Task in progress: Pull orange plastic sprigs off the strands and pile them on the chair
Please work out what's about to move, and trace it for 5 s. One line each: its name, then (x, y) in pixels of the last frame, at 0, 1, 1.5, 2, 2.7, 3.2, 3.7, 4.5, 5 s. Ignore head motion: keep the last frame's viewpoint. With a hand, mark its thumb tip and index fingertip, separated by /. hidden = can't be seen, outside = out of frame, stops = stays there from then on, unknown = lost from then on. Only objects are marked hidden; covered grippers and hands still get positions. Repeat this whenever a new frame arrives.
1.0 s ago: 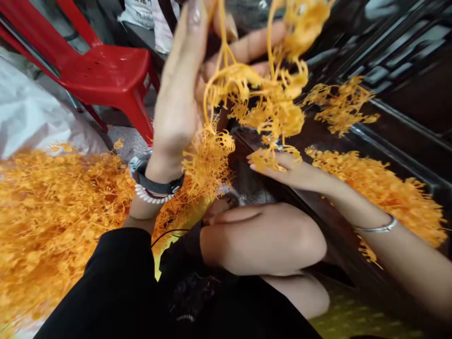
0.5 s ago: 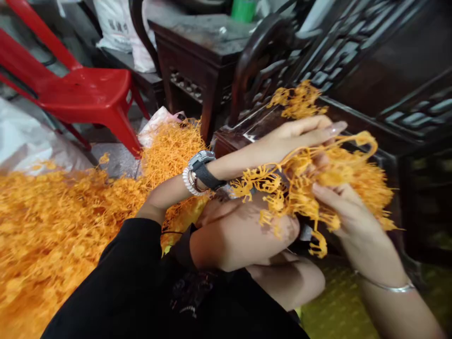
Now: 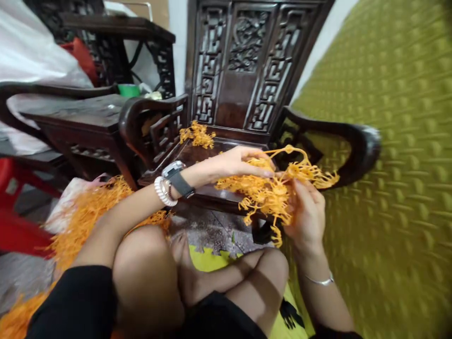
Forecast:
orange plastic branching strand: (279, 188) (244, 206) (239, 233) (245, 237) (263, 246) (281, 251) (268, 229) (264, 251) (262, 232)
left hand: (274, 182)/(275, 172) (235, 181)/(251, 173) (233, 164)/(235, 154) (261, 193)/(260, 217) (263, 222)/(264, 206) (271, 214)/(273, 216) (254, 193)/(252, 193) (227, 220)/(234, 211) (271, 217)/(250, 221)
right hand: (292, 176)/(286, 182) (282, 214)/(264, 187) (246, 221)/(239, 218) (276, 210)/(260, 207) (280, 217)/(259, 211) (299, 234)/(266, 224) (268, 219)/(265, 237) (269, 229)/(254, 218) unknown

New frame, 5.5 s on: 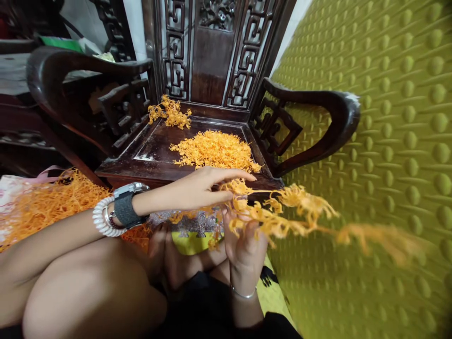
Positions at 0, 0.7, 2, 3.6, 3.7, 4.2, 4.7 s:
orange plastic branching strand: (265, 215) (267, 217) (283, 218) hidden (306, 228) (293, 231) (314, 241)
left hand: (237, 194)/(256, 184) (249, 159)/(237, 171) (273, 156)/(253, 168) (227, 131)/(225, 143) (228, 131)/(226, 141) (275, 167)/(267, 182) (253, 134)/(264, 142)

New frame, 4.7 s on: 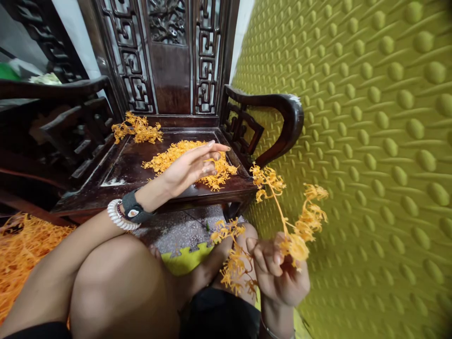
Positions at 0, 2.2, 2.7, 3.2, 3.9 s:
orange plastic branching strand: (286, 235) hidden (295, 224) (302, 233) (292, 223)
left hand: (215, 143)/(227, 149) (244, 202)/(257, 169) (238, 205)/(260, 174) (236, 206)/(259, 175) (229, 192)/(249, 168)

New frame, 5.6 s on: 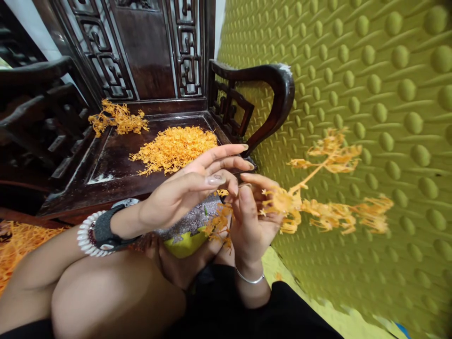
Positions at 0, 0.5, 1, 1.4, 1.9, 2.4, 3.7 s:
orange plastic branching strand: (290, 200) (293, 202) (284, 193) (285, 190) (279, 188) (292, 211) (288, 199)
left hand: (222, 176)/(249, 150) (216, 171)/(244, 147) (214, 167)/(242, 150) (217, 167)/(245, 153) (236, 182)/(239, 153) (235, 184)/(247, 152) (231, 193)/(242, 153)
right hand: (239, 187)/(237, 176) (240, 187)/(235, 181) (244, 182)/(238, 181) (245, 181)/(238, 185) (238, 182)/(234, 186) (233, 183)/(229, 191) (240, 192)/(229, 199)

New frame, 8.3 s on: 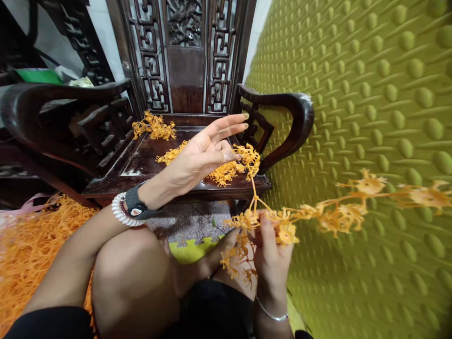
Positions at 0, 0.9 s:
right hand: (260, 217)/(253, 234) (258, 218)/(246, 215)

